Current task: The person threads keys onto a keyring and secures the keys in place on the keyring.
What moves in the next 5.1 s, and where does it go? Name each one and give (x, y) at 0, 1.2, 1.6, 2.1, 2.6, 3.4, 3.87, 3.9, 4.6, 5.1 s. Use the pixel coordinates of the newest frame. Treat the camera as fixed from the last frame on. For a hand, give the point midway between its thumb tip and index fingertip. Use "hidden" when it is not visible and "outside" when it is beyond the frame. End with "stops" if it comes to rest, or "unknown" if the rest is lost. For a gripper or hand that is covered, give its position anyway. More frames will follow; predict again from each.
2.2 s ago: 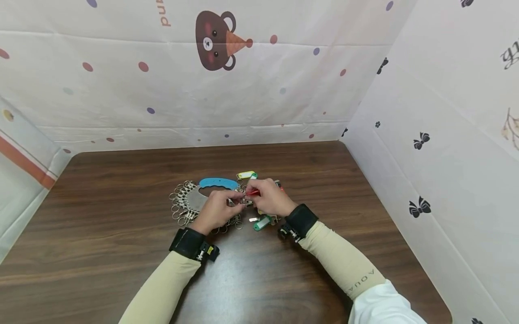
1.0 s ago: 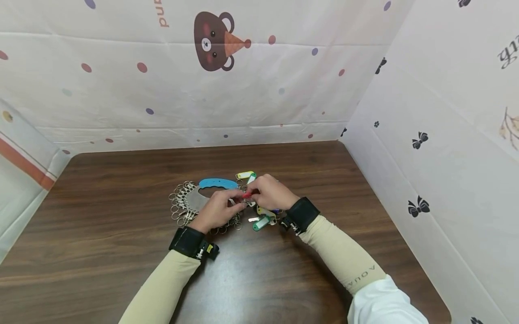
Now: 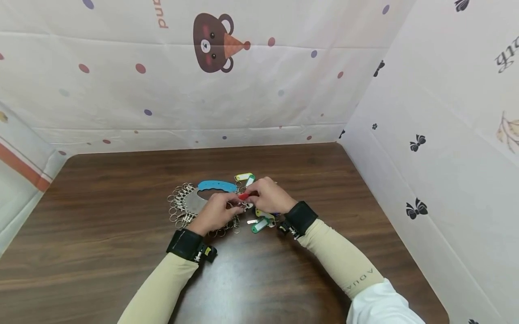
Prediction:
key with red tag: (244, 196) (245, 195) (246, 195) (246, 195) (249, 199) (251, 226) stops
key with green tag: (259, 226) (259, 226) (259, 226) (259, 226) (259, 226) (259, 226) (259, 226) (259, 226) (261, 211) (256, 212)
left hand: (245, 210) (246, 207) (246, 208) (246, 207) (239, 207) (238, 213) (235, 213) (234, 213) (233, 204) (235, 207)
right hand: (247, 200) (246, 200) (246, 200) (246, 200) (249, 206) (262, 197) (268, 220) (268, 220) (256, 203) (244, 211)

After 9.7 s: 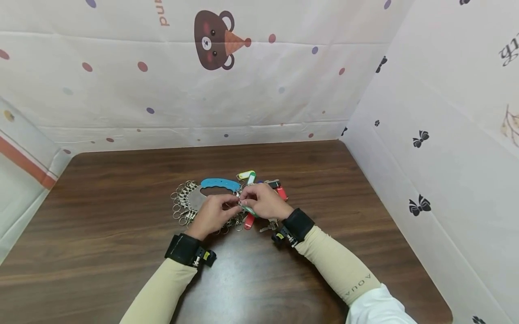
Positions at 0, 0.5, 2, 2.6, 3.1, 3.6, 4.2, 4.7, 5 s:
key with green tag: (248, 210) (249, 210) (249, 211) (250, 210) (250, 211) (253, 211) (260, 218) (264, 228) (257, 238)
left hand: (243, 206) (243, 205) (243, 205) (244, 208) (242, 206) (240, 213) (237, 214) (238, 227) (237, 231)
right hand: (242, 204) (242, 203) (242, 204) (244, 204) (242, 203) (244, 204) (251, 212) (257, 222) (261, 219)

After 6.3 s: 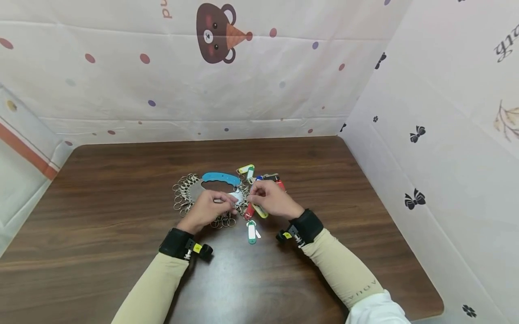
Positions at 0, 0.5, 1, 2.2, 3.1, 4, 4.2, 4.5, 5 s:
key with yellow tag: (260, 211) (249, 219) (245, 216) (244, 212) stops
right hand: (251, 200) (239, 210) (240, 207) (239, 201) stops

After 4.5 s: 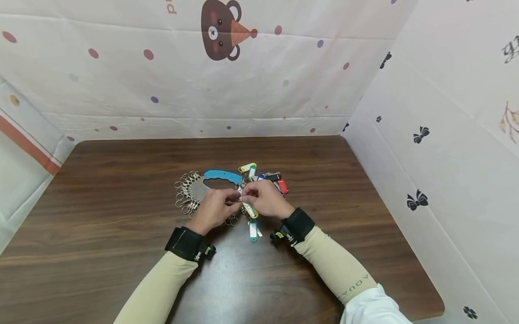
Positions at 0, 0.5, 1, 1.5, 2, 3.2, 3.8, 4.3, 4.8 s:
key with yellow tag: (251, 211) (251, 211) (250, 211) (250, 211) (251, 212) (250, 234) stops
key with blue tag: (277, 188) (277, 188) (277, 188) (277, 188) (277, 188) (276, 191) (269, 195) (269, 198) (271, 202)
key with black tag: hidden hidden hidden hidden hidden (267, 198) (271, 212) stops
left hand: (242, 202) (243, 203) (242, 203) (239, 208) (237, 209) (232, 230) (231, 227) (230, 220) (228, 213)
right hand: (243, 201) (243, 201) (243, 201) (243, 201) (243, 203) (280, 195) (278, 202) (278, 205) (278, 200)

